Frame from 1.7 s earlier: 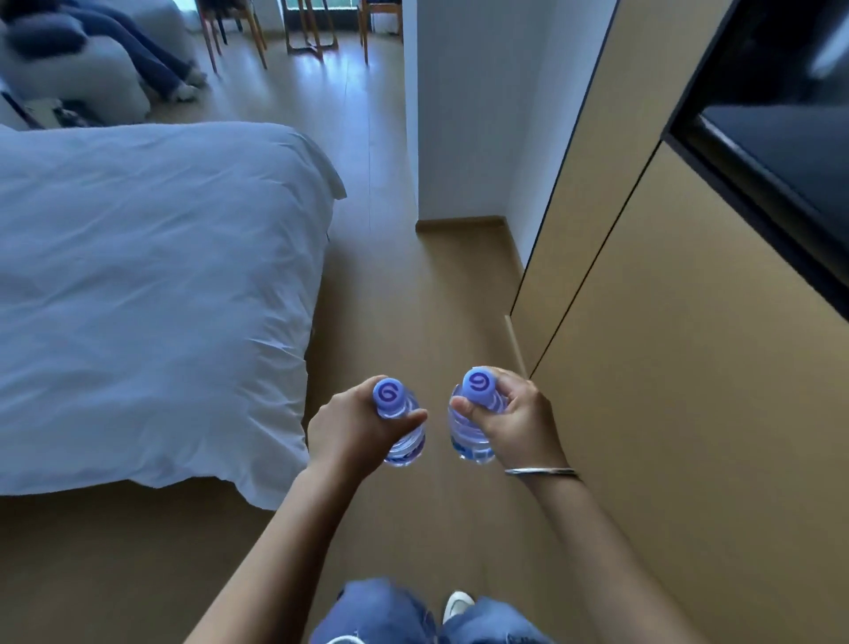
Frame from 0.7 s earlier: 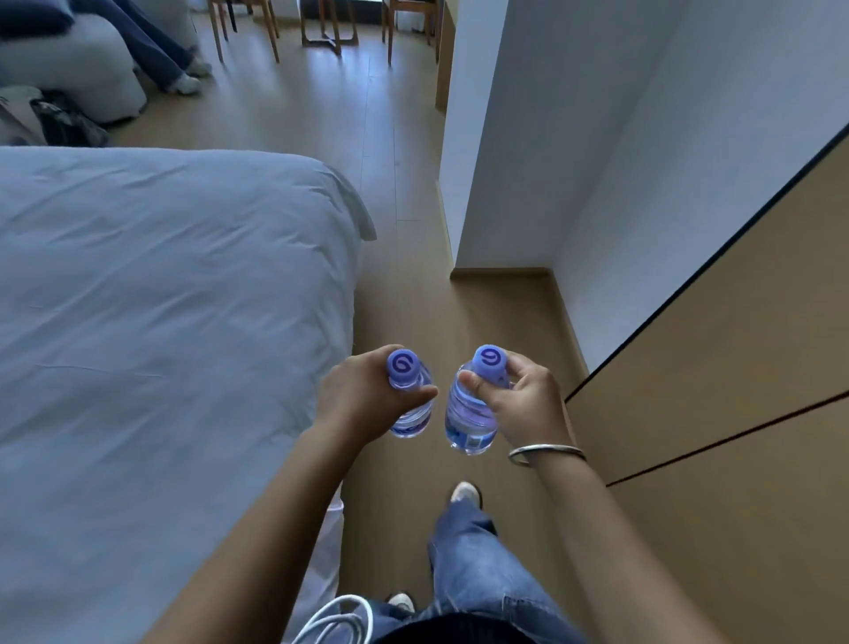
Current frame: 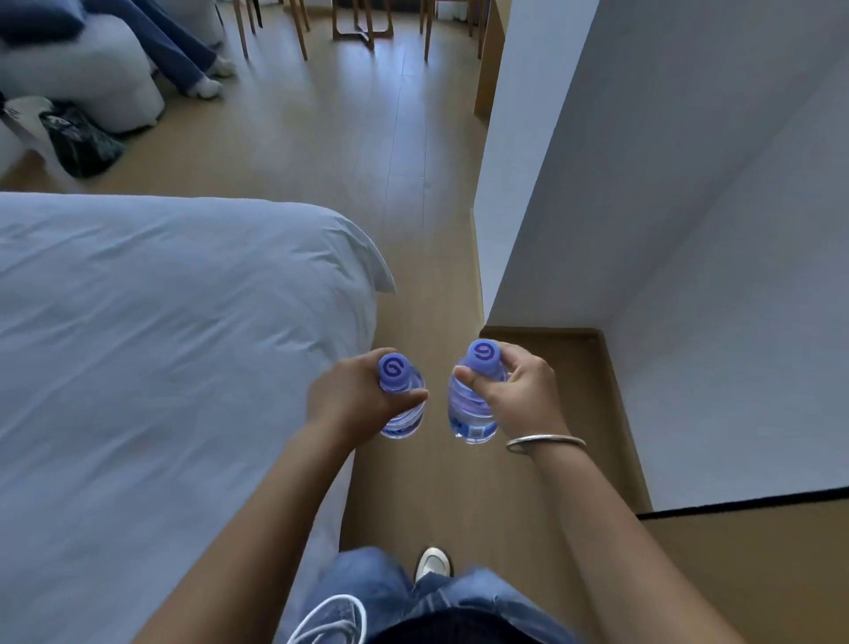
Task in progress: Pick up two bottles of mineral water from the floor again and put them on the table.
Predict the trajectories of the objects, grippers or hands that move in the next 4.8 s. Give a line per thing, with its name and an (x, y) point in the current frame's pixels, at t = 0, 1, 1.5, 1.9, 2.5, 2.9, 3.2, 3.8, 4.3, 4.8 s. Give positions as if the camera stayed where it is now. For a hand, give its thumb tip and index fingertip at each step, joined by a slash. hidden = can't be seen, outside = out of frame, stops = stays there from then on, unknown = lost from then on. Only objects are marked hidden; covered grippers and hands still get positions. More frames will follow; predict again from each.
clear water bottle with purple cap: (399, 398) (368, 126) (409, 51) (424, 18) outside outside outside outside outside outside
clear water bottle with purple cap: (475, 394) (408, 135) (436, 63) (453, 24) outside outside outside outside outside outside
left hand: (427, 388)/(403, 374) (387, 126)/(375, 123) (422, 56)/(411, 55) (435, 21)/(425, 22) outside outside outside outside outside outside
right hand: (453, 367)/(466, 354) (399, 113)/(407, 116) (426, 45)/(432, 46) (446, 7)/(451, 9) outside outside outside outside outside outside

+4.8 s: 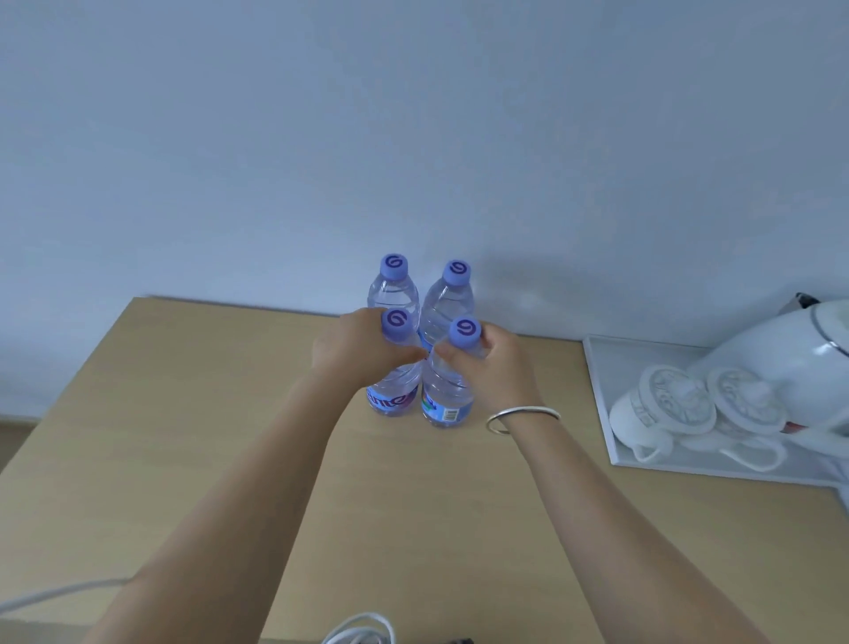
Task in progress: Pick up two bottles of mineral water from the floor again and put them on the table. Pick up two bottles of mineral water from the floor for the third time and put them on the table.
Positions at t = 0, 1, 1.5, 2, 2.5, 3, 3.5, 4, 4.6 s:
clear water bottle with purple cap: (394, 368) (416, 385) hidden hidden hidden hidden hidden hidden hidden
clear water bottle with purple cap: (451, 376) (474, 391) hidden hidden hidden hidden hidden hidden hidden
left hand: (423, 346)/(387, 347) (658, 533)/(622, 495) outside outside outside outside outside outside outside
right hand: (436, 344)/(455, 349) (722, 530)/(721, 501) outside unknown

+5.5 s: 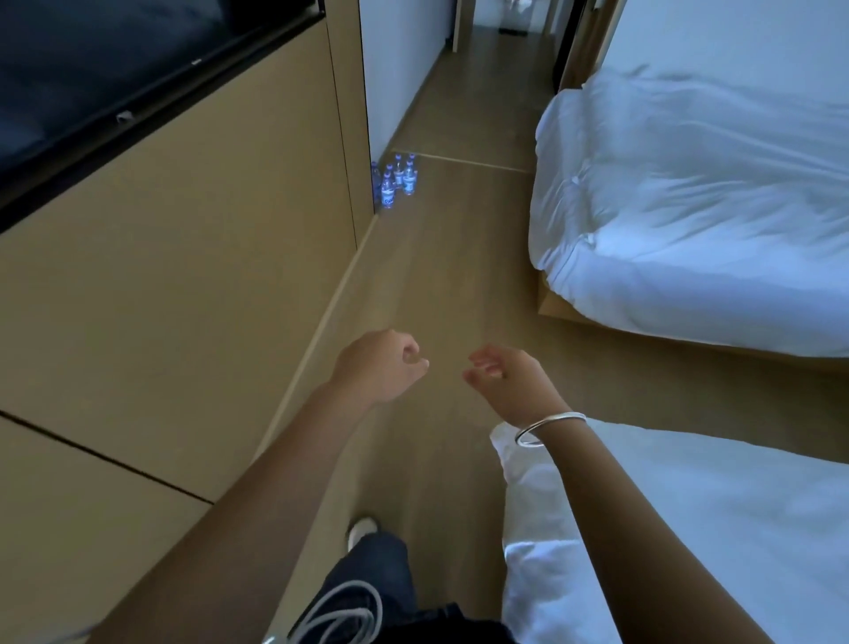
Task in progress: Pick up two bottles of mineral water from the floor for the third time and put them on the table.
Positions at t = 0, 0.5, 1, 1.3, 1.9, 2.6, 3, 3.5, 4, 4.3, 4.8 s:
left hand: (426, 358)/(417, 349) (425, 183)/(420, 182) (433, 137)/(427, 140) (459, 99)/(453, 103) (461, 67)/(456, 73) (424, 38)/(422, 47) (425, 55)/(421, 62) (421, 85)/(413, 90) (413, 154)/(401, 159) (412, 171)/(398, 173) (413, 167)/(404, 169)
right hand: (464, 366)/(465, 354) (449, 197)/(454, 196) (452, 140)/(455, 143) (470, 101)/(471, 106) (474, 72)/(474, 78) (440, 43)/(440, 49) (440, 55)/(441, 60) (433, 73)/(431, 78) (420, 145)/(418, 147) (414, 161)/(415, 160) (409, 166)/(410, 166)

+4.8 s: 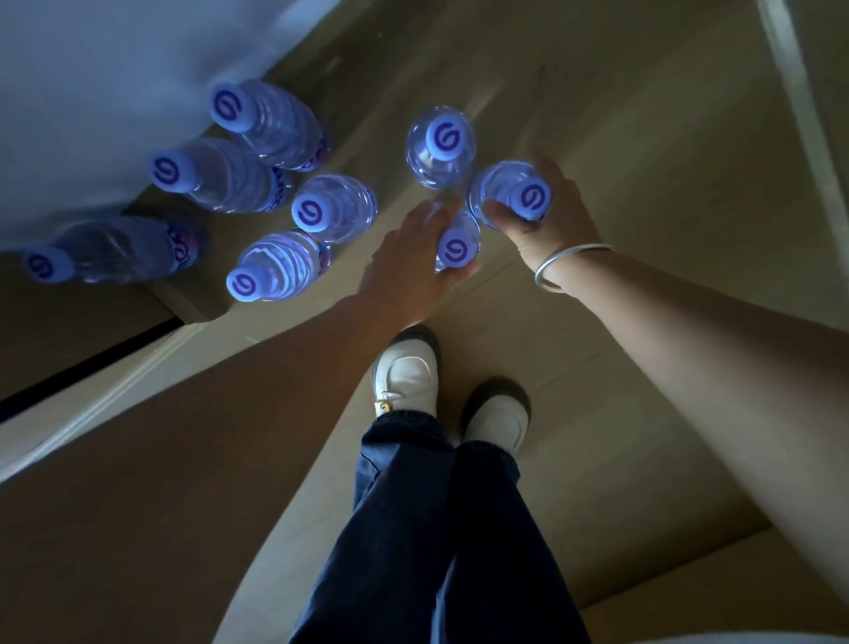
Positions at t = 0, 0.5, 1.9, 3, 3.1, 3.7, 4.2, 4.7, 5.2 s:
clear water bottle with purple cap: (454, 242) (409, 310) hidden hidden hidden hidden hidden outside outside
clear water bottle with purple cap: (508, 195) (549, 316) hidden hidden hidden hidden hidden hidden outside
left hand: (474, 260)/(454, 192) (434, 338)/(389, 273) unknown
right hand: (484, 204)/(518, 166) (524, 327)/(559, 276) unknown

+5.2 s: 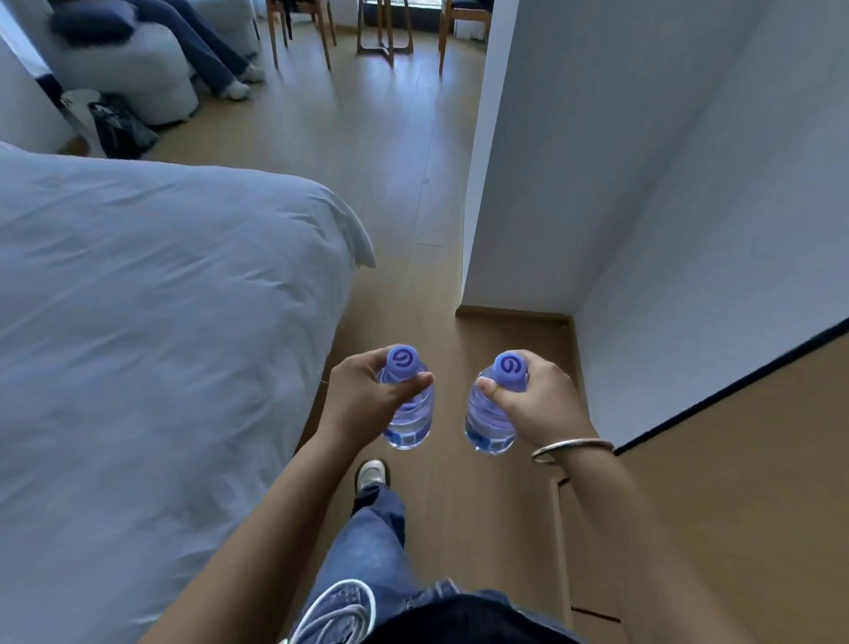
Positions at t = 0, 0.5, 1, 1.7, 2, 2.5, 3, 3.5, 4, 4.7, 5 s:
clear water bottle with purple cap: (406, 398) (352, 205) (355, 150) (386, 65) (383, 40) (381, 12) outside outside outside outside outside
clear water bottle with purple cap: (495, 405) (407, 223) (400, 156) (420, 68) (411, 43) (406, 13) outside outside outside outside outside
left hand: (433, 376)/(427, 368) (371, 191)/(368, 179) (370, 132)/(366, 127) (396, 49)/(393, 48) (392, 27)/(391, 25) (389, 0)/outside outside outside outside outside outside
right hand: (478, 375)/(490, 369) (395, 200)/(408, 198) (389, 133)/(399, 139) (412, 48)/(419, 53) (405, 25)/(411, 30) outside outside outside outside outside outside

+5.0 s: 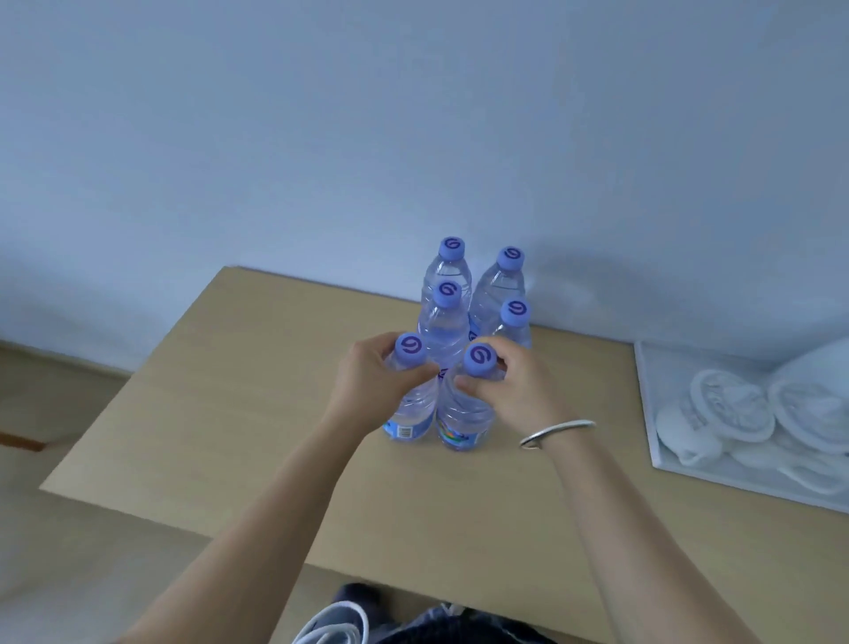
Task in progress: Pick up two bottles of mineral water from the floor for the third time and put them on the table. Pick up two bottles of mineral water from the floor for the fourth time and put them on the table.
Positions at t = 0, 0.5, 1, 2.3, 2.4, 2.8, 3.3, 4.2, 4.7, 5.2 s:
clear water bottle with purple cap: (410, 390) (395, 377) (404, 375) hidden hidden hidden hidden hidden hidden hidden
clear water bottle with purple cap: (467, 398) (451, 392) (458, 396) hidden hidden hidden hidden hidden hidden hidden
left hand: (433, 367)/(430, 359) (417, 371)/(415, 345) (410, 467)/(399, 419) unknown
right hand: (454, 378)/(463, 362) (443, 387)/(463, 354) (457, 481)/(479, 464) unknown

